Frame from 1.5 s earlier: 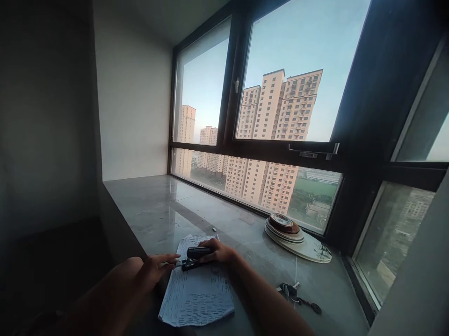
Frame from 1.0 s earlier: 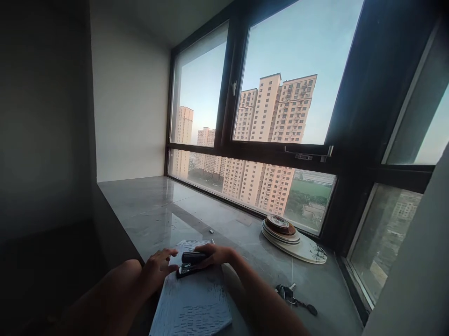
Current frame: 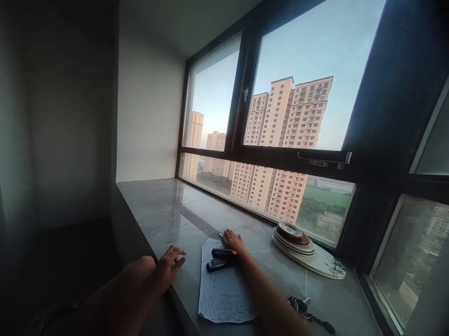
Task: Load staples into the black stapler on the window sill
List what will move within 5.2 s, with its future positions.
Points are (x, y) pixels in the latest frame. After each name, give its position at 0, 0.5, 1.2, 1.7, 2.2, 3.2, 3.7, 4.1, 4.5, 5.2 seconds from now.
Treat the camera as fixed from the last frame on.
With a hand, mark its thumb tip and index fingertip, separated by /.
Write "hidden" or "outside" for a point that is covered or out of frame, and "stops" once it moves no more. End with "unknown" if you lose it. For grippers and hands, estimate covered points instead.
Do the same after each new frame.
black stapler: (222, 259) (222, 259) (222, 259) (222, 259) (222, 259) (207, 261) (204, 262) (199, 261) (199, 253) (207, 253)
short piece of staples: (220, 234) hidden hidden hidden (194, 233) stops
handwritten paper sheets: (224, 285) (224, 285) (224, 285) (181, 292) (209, 291) stops
left hand: (185, 258)/(187, 256) (185, 258)/(187, 257) (185, 259)/(186, 260) (168, 249)/(173, 248) (178, 254)/(182, 255) (188, 252)/(193, 258) (175, 240)/(189, 252) unknown
right hand: (223, 238)/(223, 231) (215, 236)/(216, 230) (216, 239)/(216, 231) (189, 239)/(190, 229) (212, 242)/(214, 234) (216, 264)/(207, 252) (216, 252)/(207, 250) (211, 269)/(203, 252) (205, 258)/(199, 251) (209, 259)/(207, 250)

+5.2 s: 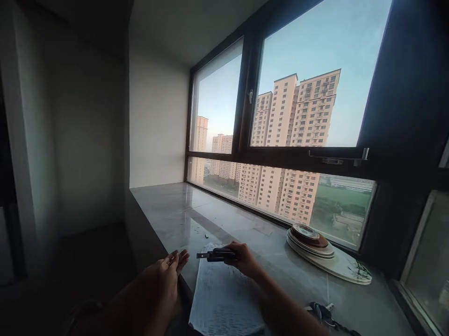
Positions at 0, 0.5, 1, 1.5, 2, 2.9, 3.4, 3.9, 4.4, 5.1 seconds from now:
black stapler: (220, 255) (222, 261) (223, 261) (223, 261) (223, 261) (218, 262) (217, 259) (216, 258) (213, 258) (236, 266)
long strip of staples: (197, 258) (203, 258) (210, 230) hidden hidden (189, 258) (200, 262) (199, 263) hidden hidden
short piece of staples: (206, 236) (206, 236) (220, 237) (231, 238) (241, 239) stops
left hand: (178, 256)/(177, 252) (207, 254)/(200, 247) (215, 232)/(215, 231) (202, 242)/(207, 241) (193, 247)/(196, 246) (197, 255)/(198, 250) (204, 262)/(206, 260) (201, 263)/(202, 259) (207, 277)/(206, 244) (190, 260)/(193, 255)
right hand: (222, 262)/(220, 253) (219, 259)/(214, 246) (231, 240)/(230, 241) (243, 245)/(239, 242) (245, 238)/(240, 238) (222, 255)/(217, 255) (222, 256)/(218, 257) (222, 256)/(220, 258) (215, 257)/(216, 258) (237, 254)/(239, 260)

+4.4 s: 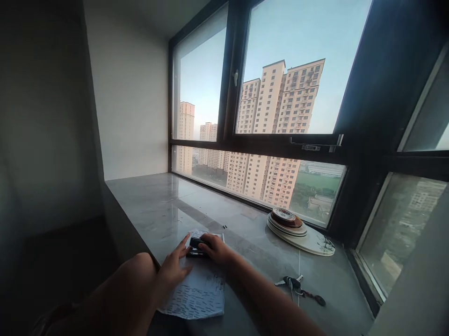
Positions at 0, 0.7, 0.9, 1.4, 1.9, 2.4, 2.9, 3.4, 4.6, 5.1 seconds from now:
black stapler: (198, 247) (221, 252) (221, 252) (221, 252) (221, 252) (208, 258) (208, 255) (205, 256) (207, 251) (205, 252)
long strip of staples: hidden hidden hidden hidden hidden hidden hidden hidden (159, 244) (175, 253)
short piece of staples: (224, 227) (224, 227) (223, 228) (206, 228) (189, 227) stops
handwritten paper sheets: (196, 283) (196, 283) (196, 283) (196, 283) (198, 305) (204, 291) stops
left hand: (190, 266)/(190, 235) (172, 251)/(176, 247) (170, 251)/(175, 247) (160, 248)/(165, 245) (170, 244)/(175, 244) (193, 258)/(198, 250) (185, 259)/(194, 252) (170, 242)/(184, 245) (163, 245)/(161, 241) (190, 253)/(184, 248)
right hand: (199, 246)/(200, 247) (222, 241)/(224, 246) (221, 234)/(222, 236) (203, 236)/(200, 225) (194, 245)/(194, 230) (210, 235)/(208, 225) (212, 233)/(215, 245) (211, 234)/(211, 243) (207, 257)/(207, 250) (183, 261)/(178, 257)

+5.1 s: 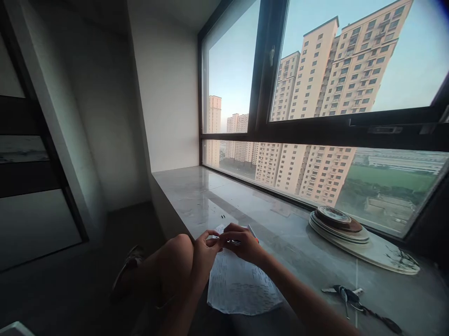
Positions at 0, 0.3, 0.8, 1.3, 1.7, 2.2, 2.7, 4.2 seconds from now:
black stapler: (235, 241) (235, 241) (235, 241) (244, 238) stops
long strip of staples: (215, 237) (210, 221) (211, 226) (212, 230) (213, 234) (223, 239) (224, 239) (220, 238)
left hand: (228, 239)/(221, 234) (213, 220)/(213, 219) (220, 220)/(225, 217) (212, 220)/(214, 219) (217, 232)/(218, 228) (224, 239)/(227, 237) stops
right hand: (223, 245)/(217, 241) (254, 218)/(253, 217) (262, 227)/(257, 225) (249, 238)/(245, 232) (241, 248)/(244, 243) stops

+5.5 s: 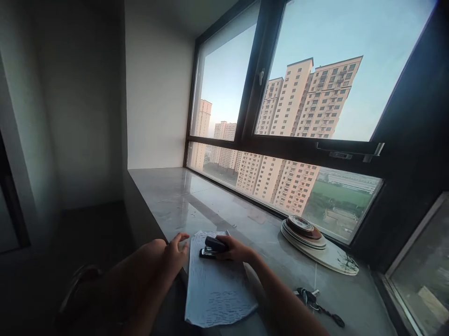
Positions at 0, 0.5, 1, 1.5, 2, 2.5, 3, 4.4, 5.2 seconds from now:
black stapler: (214, 247) (201, 251) (201, 251) (201, 251) (210, 247) (209, 247) (211, 246) (213, 244) (220, 243)
left hand: (188, 244)/(191, 238) (182, 244)/(187, 241) (173, 237)/(175, 231) (195, 248)/(201, 241) (203, 258)/(204, 243) (200, 259)/(201, 241) (199, 256)/(197, 239) (169, 234)/(169, 233) (207, 211)/(206, 216)
right hand: (220, 260)/(216, 248) (235, 232)/(235, 225) (210, 226)/(208, 219) (225, 235)/(222, 225) (217, 259)/(212, 250) (226, 241)/(217, 238) (224, 245)/(215, 237) (214, 251)/(215, 245) (226, 222)/(226, 222)

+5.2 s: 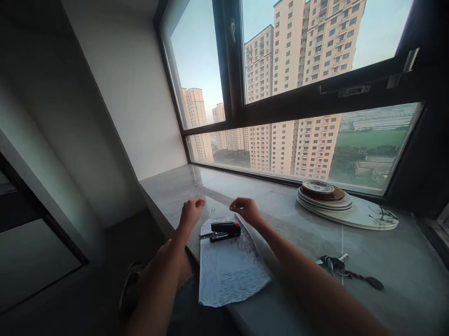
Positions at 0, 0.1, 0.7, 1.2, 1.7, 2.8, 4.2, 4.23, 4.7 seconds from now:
black stapler: (224, 231) (224, 231) (224, 231) (219, 233) (220, 233) (220, 231) (243, 234) stops
long strip of staples: hidden hidden hidden hidden (192, 234) (203, 236) hidden hidden hidden
left hand: (207, 204)/(208, 208) (206, 203)/(209, 204) (202, 219)/(201, 220) (190, 227)/(194, 227) (197, 232)/(199, 229) (204, 237)/(207, 235) (195, 239)/(196, 234) (194, 239)/(195, 234) (186, 236)/(187, 232)
right hand: (230, 210)/(230, 210) (239, 210)/(240, 211) (239, 209)/(235, 205) (221, 238)/(224, 234) (221, 237)/(225, 233) (221, 237)/(226, 233) (238, 211)/(238, 210) (237, 212)/(237, 209) (219, 219)/(215, 215)

